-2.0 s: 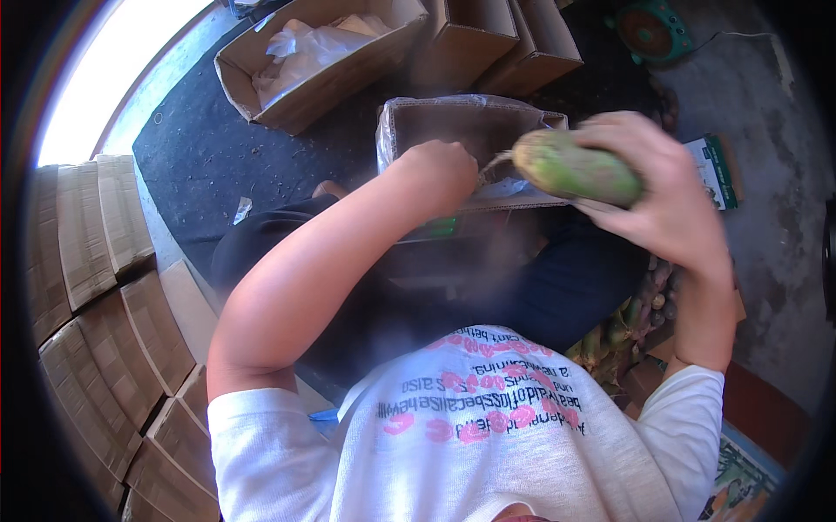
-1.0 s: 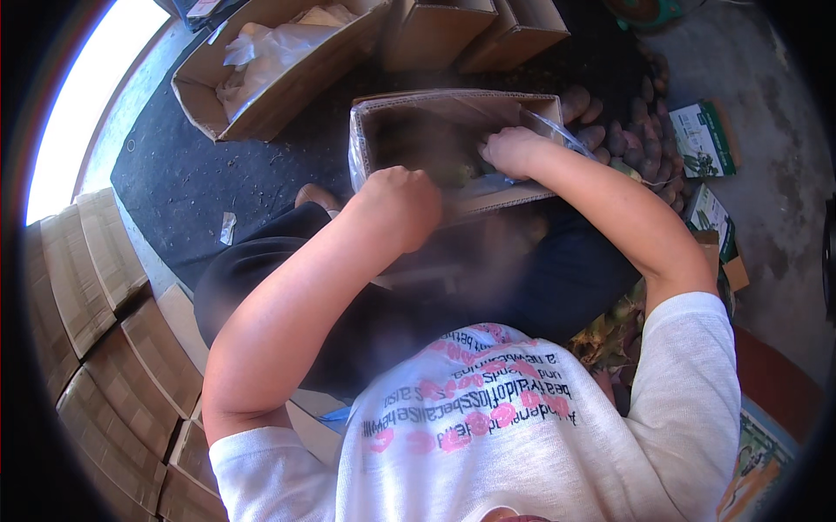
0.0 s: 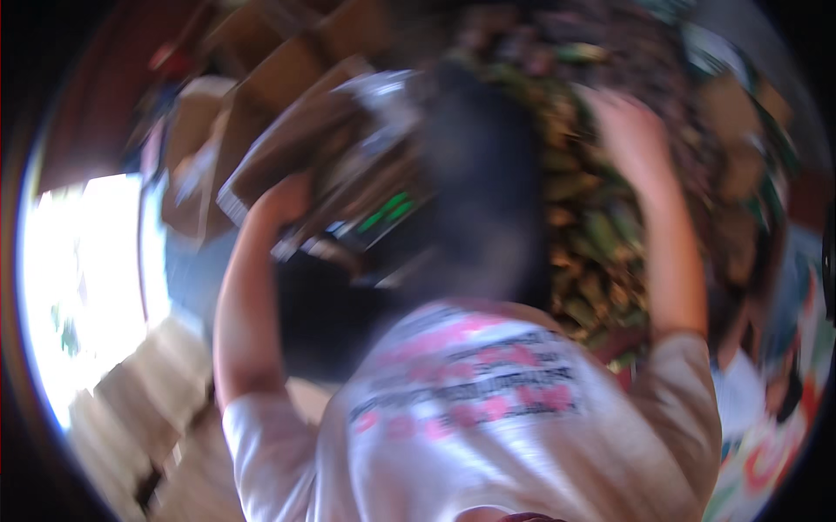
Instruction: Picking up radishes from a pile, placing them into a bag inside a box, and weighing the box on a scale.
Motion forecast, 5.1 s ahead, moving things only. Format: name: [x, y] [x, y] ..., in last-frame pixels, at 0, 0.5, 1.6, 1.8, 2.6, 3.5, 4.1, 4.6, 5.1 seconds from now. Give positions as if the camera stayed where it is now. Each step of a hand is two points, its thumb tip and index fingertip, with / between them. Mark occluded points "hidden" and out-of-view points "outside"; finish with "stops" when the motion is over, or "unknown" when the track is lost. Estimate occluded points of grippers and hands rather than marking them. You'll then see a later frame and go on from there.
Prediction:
green radish: hidden hidden [589, 293] [589, 293] [585, 290] [644, 253] [636, 186] [644, 103] [302, 153]
clear plastic liner bag: [333, 144] [367, 153] [272, 142] [282, 135] [274, 115] [333, 142] [333, 142] [333, 142] [287, 198]
plastic-lined cardboard box: [327, 157] [347, 171] [273, 172] [282, 169] [275, 157] [330, 161] [330, 161] [330, 161] [296, 183]
left hand: [311, 197]/[322, 173] [311, 211]/[314, 209] [298, 204]/[301, 191] [301, 193]/[302, 187] [264, 180]/[272, 160] [587, 126]/[597, 106] [633, 152]/[623, 143] [288, 12]/outside [269, 151]/[268, 135]
right hand: [607, 119]/[592, 92] [580, 204]/[576, 188] [543, 330]/[539, 318] [532, 324]/[537, 315] [574, 299]/[592, 282] [659, 260]/[633, 241] [624, 215]/[650, 170] [649, 130]/[665, 91] [333, 147]/[309, 112]

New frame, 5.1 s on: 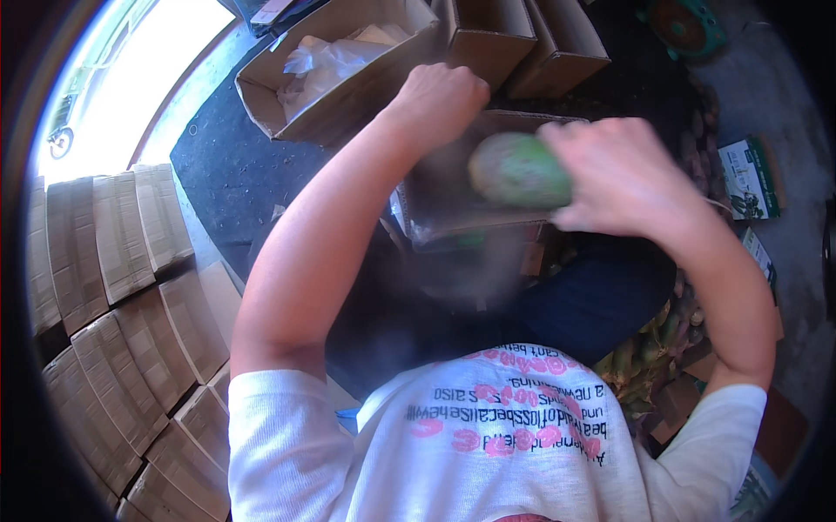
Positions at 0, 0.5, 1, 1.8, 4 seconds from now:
green radish: [525, 171] [454, 161] [460, 159] [468, 155] [468, 155]
clear plastic liner bag: [457, 189] [450, 178] [481, 186] [506, 180] [487, 140]
plastic-lined cardboard box: [477, 183] [476, 174] [488, 181] [493, 178] [459, 166]
left hand: [461, 122]/[468, 104] [456, 113]/[462, 106] [451, 123]/[457, 110] [452, 106]/[470, 92] [272, 59]/[264, 77]
right hand: [573, 203]/[572, 149] [492, 182]/[460, 147] [463, 185]/[461, 177] [616, 186]/[621, 174] [657, 408]/[661, 404]

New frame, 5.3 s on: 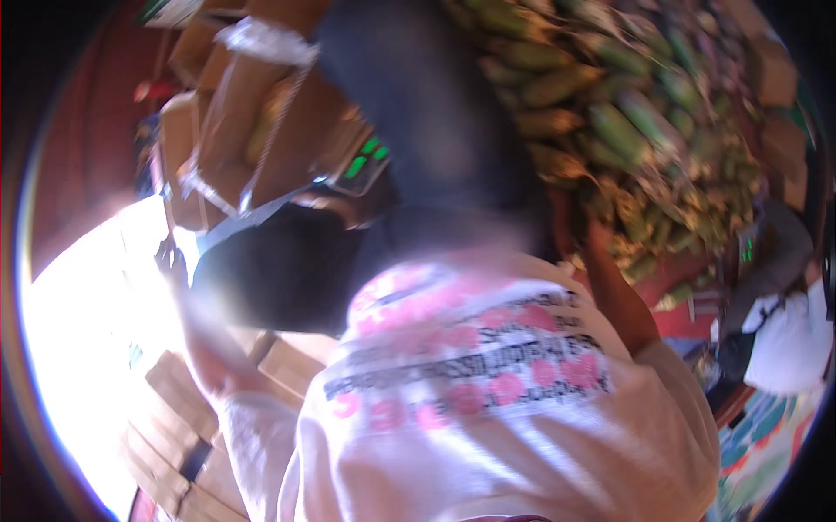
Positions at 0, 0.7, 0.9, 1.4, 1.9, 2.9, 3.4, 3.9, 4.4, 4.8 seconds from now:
green radish: hidden hidden hidden hidden hidden [577, 147] [592, 118] outside [212, 156] [278, 137]
left hand: [156, 247]/[161, 238] [150, 243]/[162, 229] [158, 223]/[171, 211] [170, 223]/[174, 217] [169, 232]/[171, 222] [167, 234]/[171, 225] [167, 233]/[170, 223] [135, 175]/[137, 169] [143, 157]/[146, 150] [142, 180]/[143, 172]
right hand: [577, 210]/[588, 212] [623, 230]/[635, 226] [590, 230]/[603, 231] [577, 237]/[604, 243] [544, 174]/[545, 145] [605, 147]/[576, 142] [610, 127]/[587, 109] outside [223, 128]/[197, 129] [291, 119]/[265, 116]

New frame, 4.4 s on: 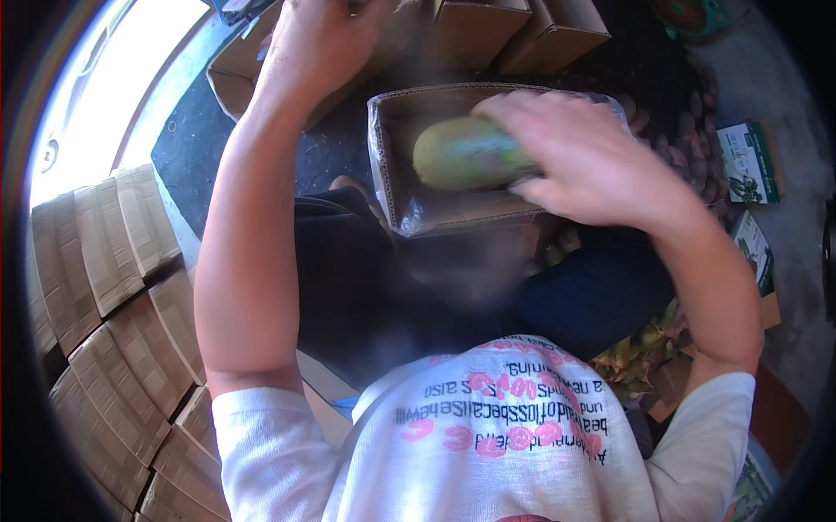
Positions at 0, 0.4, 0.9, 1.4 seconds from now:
green radish: [477, 154] [466, 163] [458, 159] [467, 165]
left hand: outside [390, 30]/[393, 17] [377, 37]/[366, 22] [409, 62]/[410, 38]
right hand: [541, 176]/[505, 109] [500, 174]/[478, 132] [492, 169]/[460, 132] [506, 177]/[472, 129]

